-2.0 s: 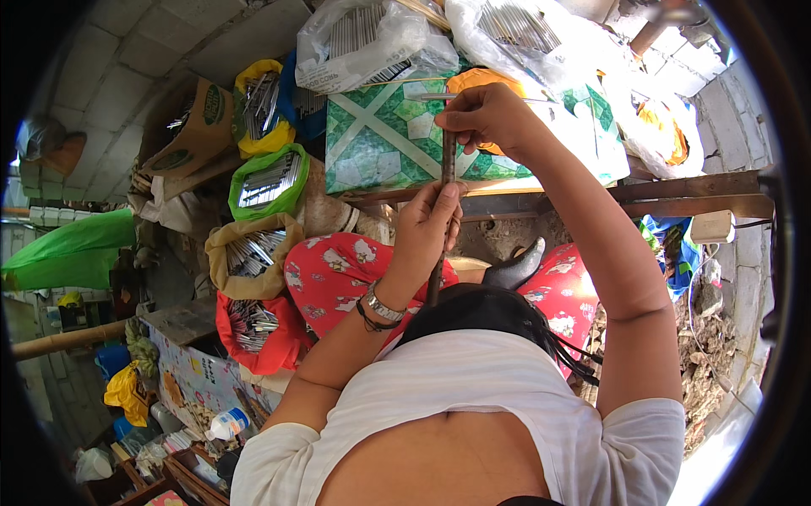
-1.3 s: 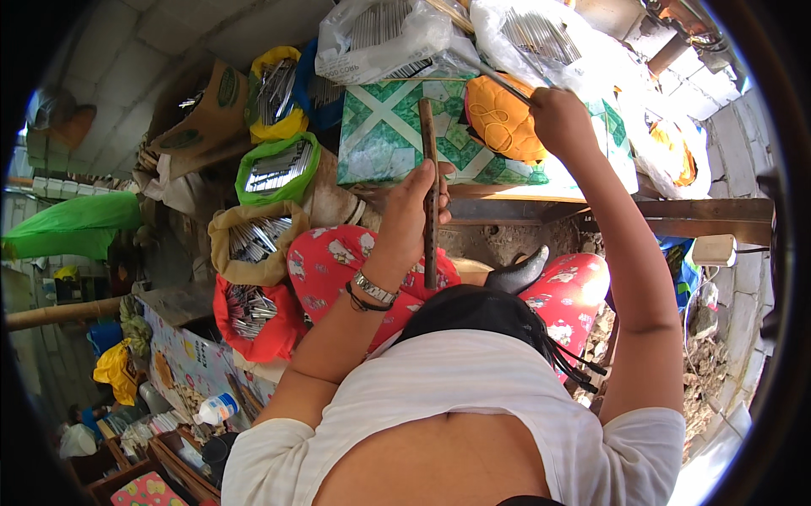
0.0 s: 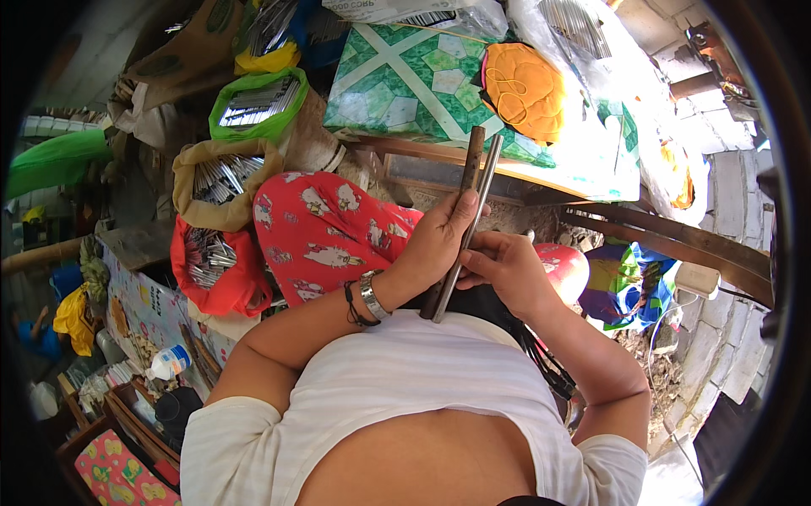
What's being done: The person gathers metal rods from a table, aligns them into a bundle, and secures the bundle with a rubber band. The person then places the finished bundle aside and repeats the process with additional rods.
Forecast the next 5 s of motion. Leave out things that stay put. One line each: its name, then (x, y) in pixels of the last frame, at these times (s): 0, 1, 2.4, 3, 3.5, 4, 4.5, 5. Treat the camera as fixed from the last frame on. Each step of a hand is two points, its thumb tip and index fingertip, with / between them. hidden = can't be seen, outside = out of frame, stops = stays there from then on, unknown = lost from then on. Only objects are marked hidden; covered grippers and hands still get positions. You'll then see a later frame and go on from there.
dark brown tube with holes: (459, 218) (447, 217) (441, 173) (472, 200) (467, 198) (466, 208) (472, 219) (472, 215)
shiny silver metal tube: (470, 228) (461, 224) (456, 185) (482, 215) (479, 210) (477, 219) (486, 228) (481, 228)
yellow rubber band: hidden hidden (572, 226) (493, 242) (499, 195) (508, 191) (539, 166) (533, 154)
left hand: (476, 198)/(482, 213) (468, 191)/(474, 218) (465, 145)/(469, 176) (493, 195)/(487, 214) (494, 192)/(489, 207) (492, 208)/(492, 211) (497, 209)/(504, 216) (499, 192)/(509, 199)
right hand: (462, 253)/(453, 252) (490, 226)/(482, 228) (561, 204)/(518, 201) (482, 242)/(486, 253) (498, 177)/(488, 190) (508, 180)/(491, 183) (535, 159)/(522, 161) (532, 147)/(518, 150)

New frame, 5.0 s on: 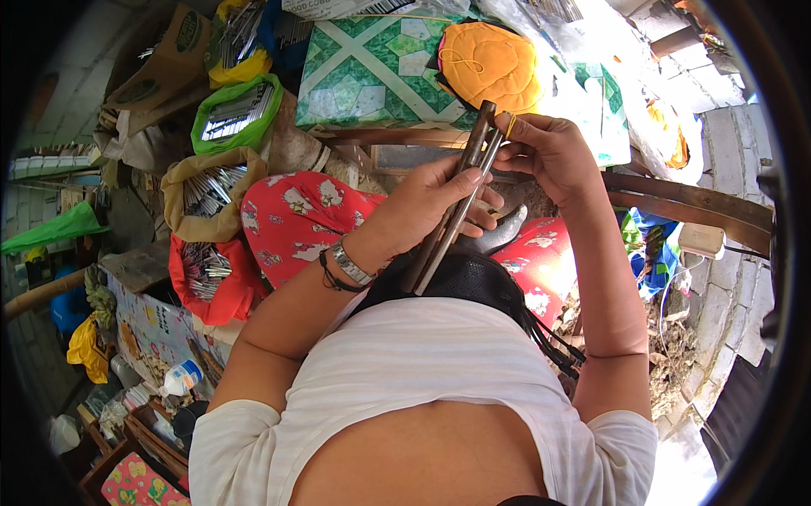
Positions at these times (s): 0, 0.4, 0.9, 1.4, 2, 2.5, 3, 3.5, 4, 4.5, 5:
dark brown tube with holes: (452, 195) (456, 198) (464, 205) (463, 214) (452, 201) (434, 198) (466, 213) (468, 218) (457, 217) (453, 210) (451, 210)
shiny silver metal tube: (464, 207) (468, 212) (475, 215) (474, 224) (467, 208) (449, 202) (481, 220) (482, 223) (471, 224) (466, 217) (464, 217)
yellow rubber band: (509, 125) (520, 124) (513, 131) (515, 143) (493, 137) (476, 131) (515, 147) (517, 151) (503, 147) (488, 143) (489, 149)
left hand: (476, 168)/(490, 174) (480, 182)/(486, 199) (491, 191)/(493, 207) (494, 201)/(495, 212) (473, 190)/(479, 202) (455, 184)/(465, 194) (493, 207)/(492, 210) (496, 208)/(489, 213) (486, 202)/(484, 212) (474, 198)/(477, 206) (470, 199)/(478, 210)
right hand: (506, 117)/(493, 123) (511, 120)/(501, 124) (510, 148)/(490, 126) (509, 157)/(495, 148) (522, 157)/(524, 174) (535, 155)/(534, 172) (498, 119)/(495, 130) (505, 123)/(504, 130) (501, 160)/(501, 141) (496, 162)/(508, 166) (505, 179)/(511, 168)

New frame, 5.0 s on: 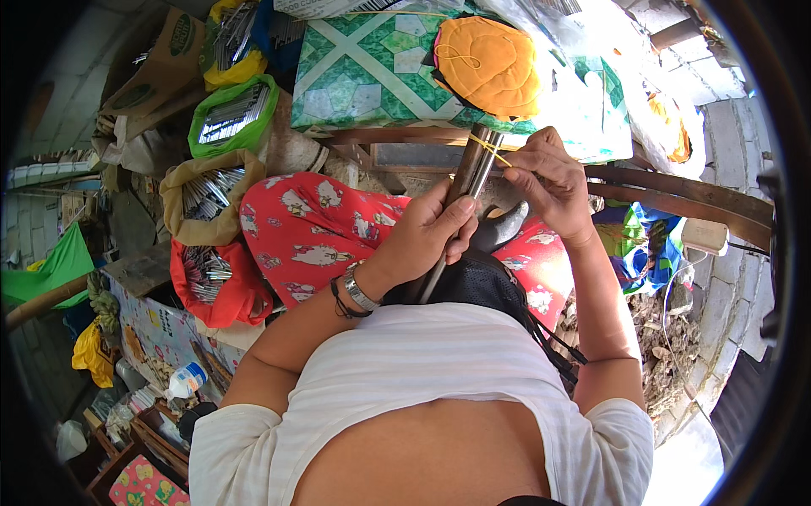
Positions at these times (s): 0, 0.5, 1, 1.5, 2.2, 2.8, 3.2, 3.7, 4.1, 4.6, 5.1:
dark brown tube with holes: (450, 210) (444, 205) (443, 202) (446, 202) (466, 221) (472, 228) (475, 227) (478, 228) (462, 215) (465, 212) (453, 215)
shiny silver metal tube: (464, 216) (459, 211) (458, 207) (460, 207) (481, 227) (482, 231) (485, 231) (488, 234) (472, 222) (477, 218) (465, 222)
yellow rubber band: (488, 147) (481, 142) (482, 142) (482, 143) (515, 157) (520, 162) (522, 163) (512, 156) (503, 151) (508, 149) (492, 150)
left hand: (469, 199)/(478, 210) (463, 189)/(474, 201) (461, 184)/(473, 199) (462, 188)/(474, 201) (492, 213)/(492, 219) (498, 213)/(482, 219) (502, 213)/(485, 216) (504, 215)/(489, 215) (491, 202)/(487, 211) (489, 202)/(491, 215) (477, 198)/(485, 214)
right hand: (504, 177)/(510, 166) (504, 180)/(508, 173) (503, 184)/(513, 178) (508, 185)/(510, 182) (517, 134)/(511, 140) (515, 138)/(514, 145) (519, 142)/(523, 150) (524, 155)/(528, 155) (569, 143)/(578, 139) (528, 144)/(513, 158) (487, 174)/(489, 187)

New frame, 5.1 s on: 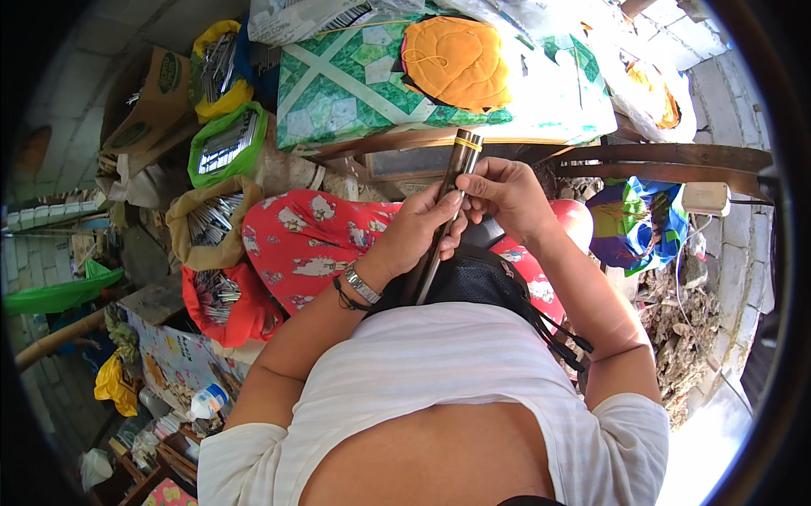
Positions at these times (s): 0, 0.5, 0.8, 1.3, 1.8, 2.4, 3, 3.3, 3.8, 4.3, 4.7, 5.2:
dark brown tube with holes: (438, 213) (415, 180) (411, 120) (421, 122) (424, 125) (417, 131) (435, 132) (420, 135) (409, 143) stops
shiny silver metal tube: (451, 218) (431, 181) (427, 118) (434, 117) (438, 120) (435, 125) (451, 128) (435, 131) (423, 138) stops
yellow rubber band: (468, 143) (425, 94) (372, 28) (380, 32) (385, 35) (386, 41) (410, 46) (388, 50) (375, 52) (380, 50) (382, 50) (378, 57)
left hand: (459, 192)/(471, 207) (430, 145)/(446, 157) (401, 76)/(425, 84) (410, 78)/(432, 87) (429, 94)/(434, 104) (420, 103)/(425, 105) (385, 116)/(355, 109) (360, 52)/(377, 61) (368, 54)/(402, 74) (363, 52)/(404, 71) (372, 50)/(408, 72) (369, 59)/(403, 74)
right hand: (466, 167)/(471, 180) (458, 163)/(451, 172) (465, 151)/(422, 189) (472, 149)/(429, 195) (472, 151)/(432, 197) (464, 158)/(418, 199) (474, 160)/(429, 193) (462, 164)/(421, 199) (449, 169)/(410, 205) stops

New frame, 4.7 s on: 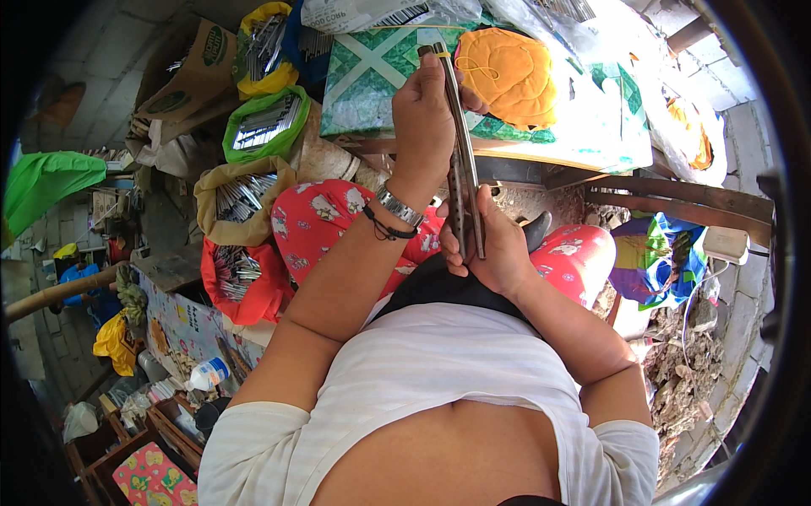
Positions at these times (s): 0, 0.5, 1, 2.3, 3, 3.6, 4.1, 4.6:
dark brown tube with holes: (452, 151) (451, 155) (455, 150) (405, 142) (389, 84) (431, 80) (434, 74) (437, 87)
shiny silver metal tube: (468, 148) (465, 152) (471, 147) (414, 134) (391, 68) (433, 65) (433, 60) (440, 73)
yellow rubber band: (440, 54) (435, 60) (425, 61) (336, 61) (303, 98) (349, 99) hidden hidden
yellow rubber band: hidden hidden hidden hidden (489, 54) (510, 71) (534, 93) (527, 82)
left hand: (430, 53)/(461, 80) (425, 61)/(455, 81) (458, 176)/(493, 159) (435, 145)/(427, 143) (415, 73)/(402, 67) (465, 79)/(452, 65) (471, 71)/(455, 61) (498, 82)/(477, 76)
right hand: (490, 183)/(443, 213) (488, 181)/(447, 216) (492, 174)/(458, 211) (480, 165)/(480, 164) (497, 51)/(494, 49) (503, 69)/(487, 59) (542, 79)/(536, 82) (527, 78)/(521, 76)

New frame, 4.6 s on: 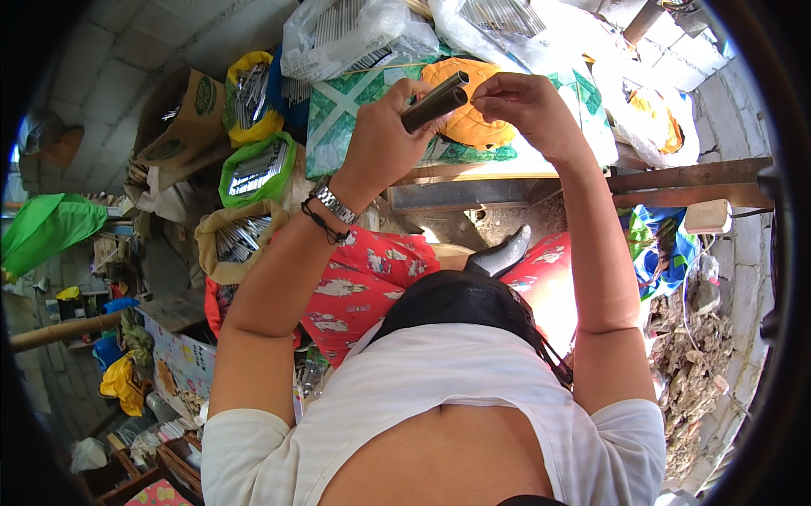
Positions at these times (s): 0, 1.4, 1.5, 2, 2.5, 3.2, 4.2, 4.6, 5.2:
dark brown tube with holes: (399, 124) (423, 159) (424, 163) (405, 152) (416, 146) (427, 130) (409, 148) (410, 139) (411, 139)
shiny silver metal tube: (400, 111) (427, 144) (431, 149) (408, 136) (420, 130) (423, 119) (412, 134) (411, 128) (411, 127)
yellow rubber band: hidden (344, 152) (345, 150) (333, 160) (340, 154) (357, 167) (317, 138) (319, 140) (326, 150)
yellow rubber band: (479, 106) (461, 140) (459, 142) (524, 124) (485, 137) (471, 121) (495, 155) (496, 139) (485, 126)
left hand: (451, 111)/(434, 109) (445, 154)/(446, 137) (452, 161)/(450, 144) (431, 151)/(423, 137) (443, 147)/(442, 126) (450, 123)/(440, 120) (447, 143)/(438, 131) (432, 136)/(433, 129) (430, 136)/(429, 120)
right hand: (478, 103)/(474, 102) (470, 153)/(463, 159) (466, 164)/(458, 165) (498, 130)/(510, 113) (463, 161)/(474, 106) (469, 174)/(482, 174) (500, 119)/(495, 132) (503, 118)/(502, 123) (473, 143)/(483, 100)

